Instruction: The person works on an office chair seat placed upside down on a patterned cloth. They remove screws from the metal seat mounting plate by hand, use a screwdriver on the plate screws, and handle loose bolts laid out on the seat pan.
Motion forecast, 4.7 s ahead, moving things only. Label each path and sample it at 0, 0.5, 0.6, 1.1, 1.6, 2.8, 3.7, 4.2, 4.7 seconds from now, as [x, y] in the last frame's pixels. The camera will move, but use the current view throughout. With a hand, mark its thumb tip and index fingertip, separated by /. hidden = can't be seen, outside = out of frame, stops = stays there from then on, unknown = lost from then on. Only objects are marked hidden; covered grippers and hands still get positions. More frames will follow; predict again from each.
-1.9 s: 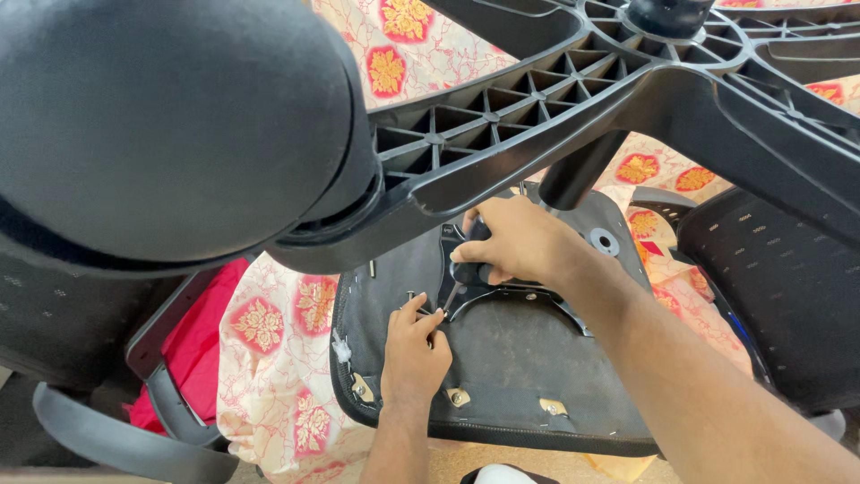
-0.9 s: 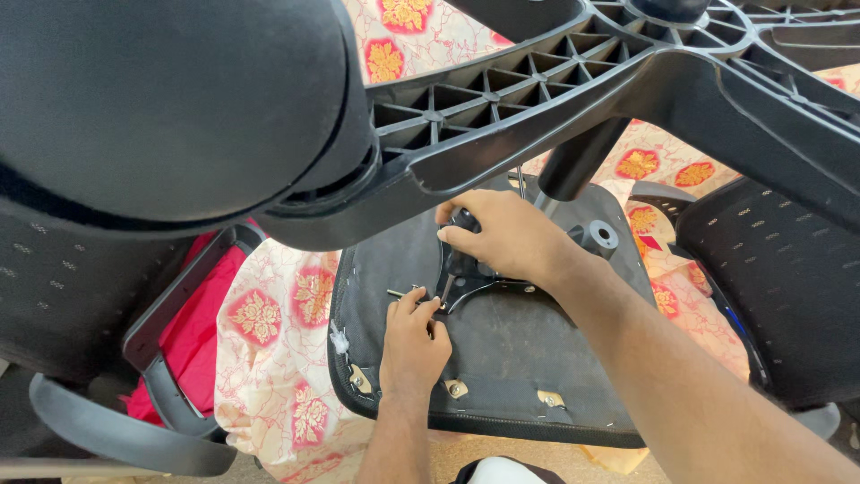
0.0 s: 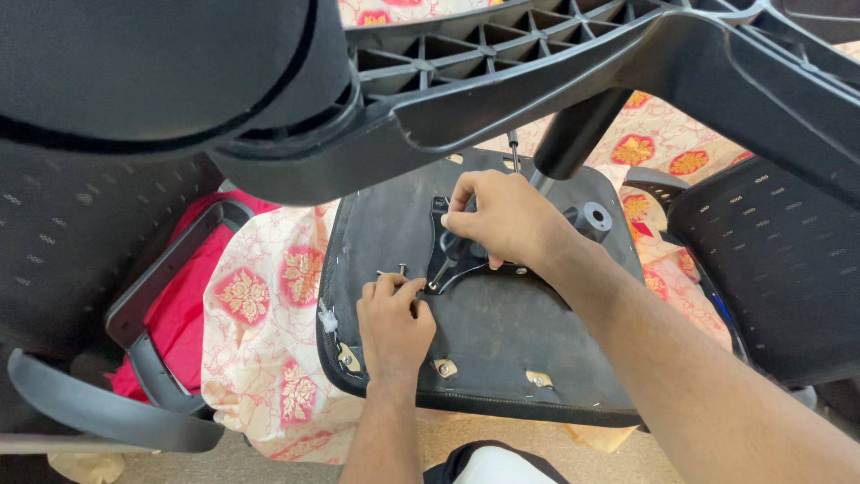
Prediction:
left hand: [415, 302]/[422, 283] [426, 293]/[427, 282] [428, 293]/[426, 280] stops
right hand: [450, 224]/[464, 220] [445, 230]/[457, 222] [439, 216]/[465, 222] [457, 254]/[458, 229] [442, 229]/[460, 184] [445, 242]/[475, 168] [455, 229]/[465, 180] [453, 222]/[478, 222] [459, 238]/[472, 209]

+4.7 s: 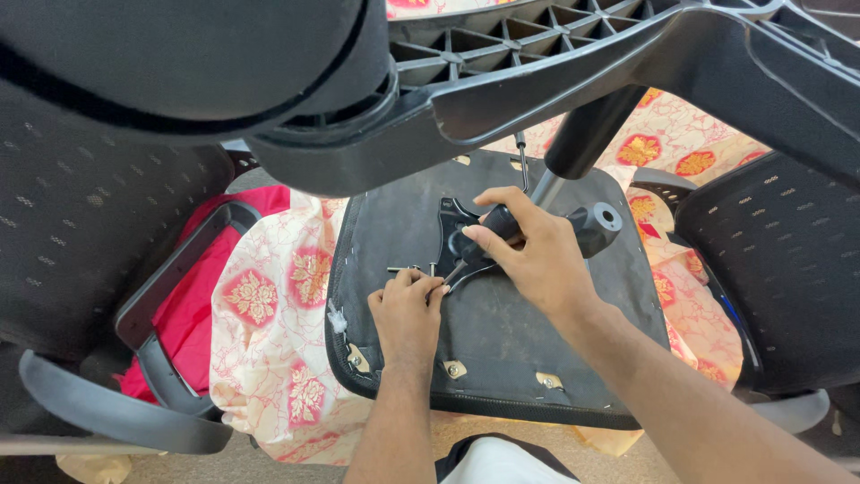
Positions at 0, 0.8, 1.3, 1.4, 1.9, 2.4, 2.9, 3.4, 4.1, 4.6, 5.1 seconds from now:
black-handled screwdriver: [477, 246] [546, 254] [575, 244] [581, 260] [575, 303] [582, 316] [585, 308] [607, 347] [542, 339] [544, 331] [504, 312]
small silver bolt: hidden hidden hidden hidden hidden hidden hidden hidden [499, 295] [585, 300] [588, 298]
left hand: [442, 288]/[441, 283] [443, 289]/[441, 283] [444, 291]/[441, 284] [444, 289]/[439, 282] [440, 285]/[432, 279] [423, 304]/[436, 275] [431, 297]/[437, 283] [423, 296]/[432, 277] [491, 293]/[501, 272] [552, 356]/[551, 305] [470, 325]/[507, 306]
right hand: [471, 232]/[483, 204] [581, 215]/[623, 202] [558, 242]/[581, 226] [558, 260]/[581, 243] [549, 302]/[576, 289] [557, 293]/[583, 280] [552, 297]/[575, 276] [558, 304]/[607, 290] [486, 331]/[498, 291] [584, 290]/[588, 289] [589, 302]/[588, 296]

